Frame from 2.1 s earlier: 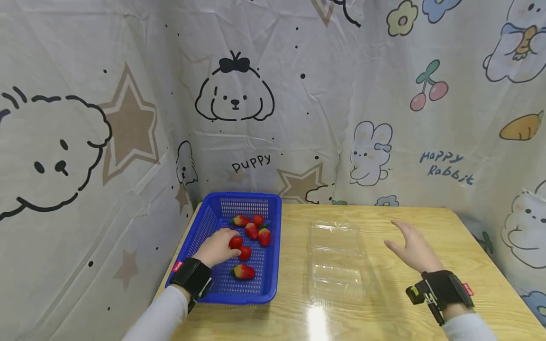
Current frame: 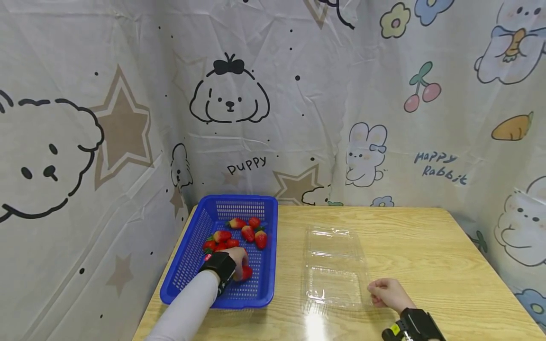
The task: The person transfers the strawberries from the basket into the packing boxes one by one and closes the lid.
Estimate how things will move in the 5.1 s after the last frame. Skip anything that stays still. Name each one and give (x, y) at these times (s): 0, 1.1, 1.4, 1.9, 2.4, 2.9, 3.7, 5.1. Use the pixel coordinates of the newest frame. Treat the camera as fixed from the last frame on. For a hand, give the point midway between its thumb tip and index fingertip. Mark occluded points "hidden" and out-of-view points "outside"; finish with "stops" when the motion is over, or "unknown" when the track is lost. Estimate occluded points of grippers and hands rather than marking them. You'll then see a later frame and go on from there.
red strawberry with pale top: (246, 273) (327, 239) (336, 266) (332, 289) (330, 290) (331, 290) (328, 294) (328, 294)
left hand: (239, 269) (319, 238) (326, 265) (322, 286) (320, 288) (320, 289) (312, 224) (261, 241)

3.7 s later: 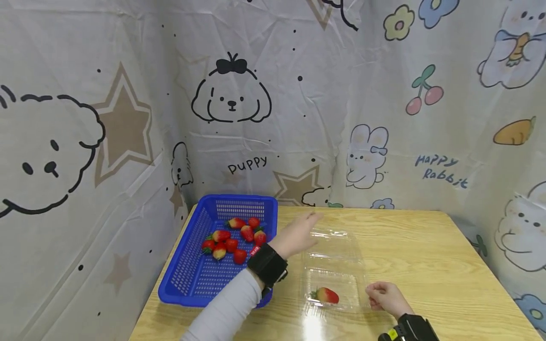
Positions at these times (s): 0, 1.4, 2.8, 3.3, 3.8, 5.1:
red strawberry with green leaves: (259, 238) (262, 241) (261, 244) (272, 224) (285, 202) (341, 278)
left hand: (313, 225) (260, 241) (258, 244) (258, 232) (283, 204) (333, 279)

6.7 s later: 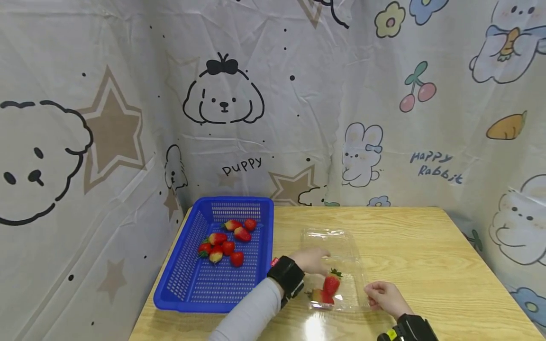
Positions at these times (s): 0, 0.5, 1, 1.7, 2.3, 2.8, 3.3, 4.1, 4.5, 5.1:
small red strawberry: (237, 259) (237, 259) (237, 259) (241, 261) (244, 262) (247, 249) (287, 229) (341, 280) (340, 293) (337, 296)
left hand: (321, 260) (278, 204) (244, 230) unknown

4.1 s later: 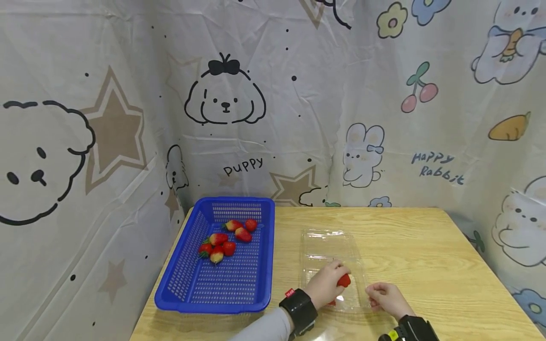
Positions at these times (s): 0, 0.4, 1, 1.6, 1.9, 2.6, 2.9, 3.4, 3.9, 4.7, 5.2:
small red strawberry: (343, 280) (341, 294) stops
small red strawberry: (229, 248) (229, 248) (229, 248) (229, 248) (229, 248) (229, 248) (229, 248) (229, 248) (235, 250) (239, 248) (262, 227)
left hand: (338, 274) (336, 289) (334, 292) (334, 292) (336, 280) (276, 196) (246, 208) (230, 241) (233, 248) (237, 250) (259, 229)

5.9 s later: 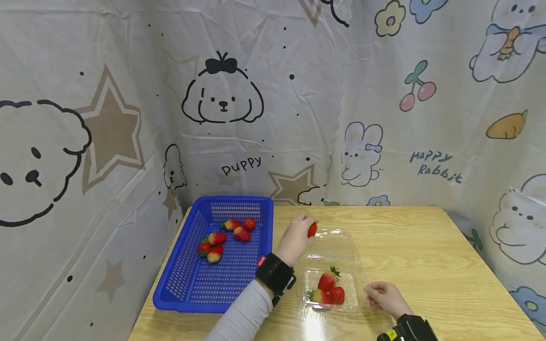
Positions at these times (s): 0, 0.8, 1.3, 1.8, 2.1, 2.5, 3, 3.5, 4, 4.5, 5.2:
small red strawberry: (311, 229) (324, 274) hidden hidden hidden hidden (310, 281) stops
red strawberry with pale top: (215, 254) (215, 254) (215, 254) (215, 254) (215, 254) (215, 254) (215, 254) (215, 254) (215, 254) (220, 252) (230, 256)
left hand: (308, 227) (314, 268) (314, 275) (314, 277) (314, 276) (312, 266) (286, 222) (235, 215) (209, 242) (215, 246) (224, 254)

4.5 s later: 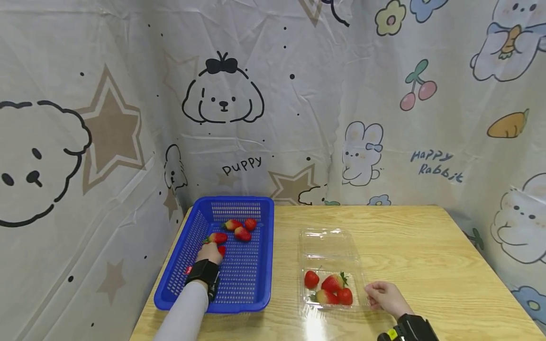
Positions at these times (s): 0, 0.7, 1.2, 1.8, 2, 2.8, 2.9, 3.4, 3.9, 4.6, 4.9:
red strawberry with pale top: (221, 252) (231, 256) (238, 242) (285, 223) (307, 226) (335, 272) (333, 274) (329, 280) (328, 280) (324, 279) (324, 279)
left hand: (216, 246) (225, 254) (232, 241) (279, 224) (301, 225) (326, 267) (324, 269) (319, 278) (318, 278) (290, 213) (254, 192)

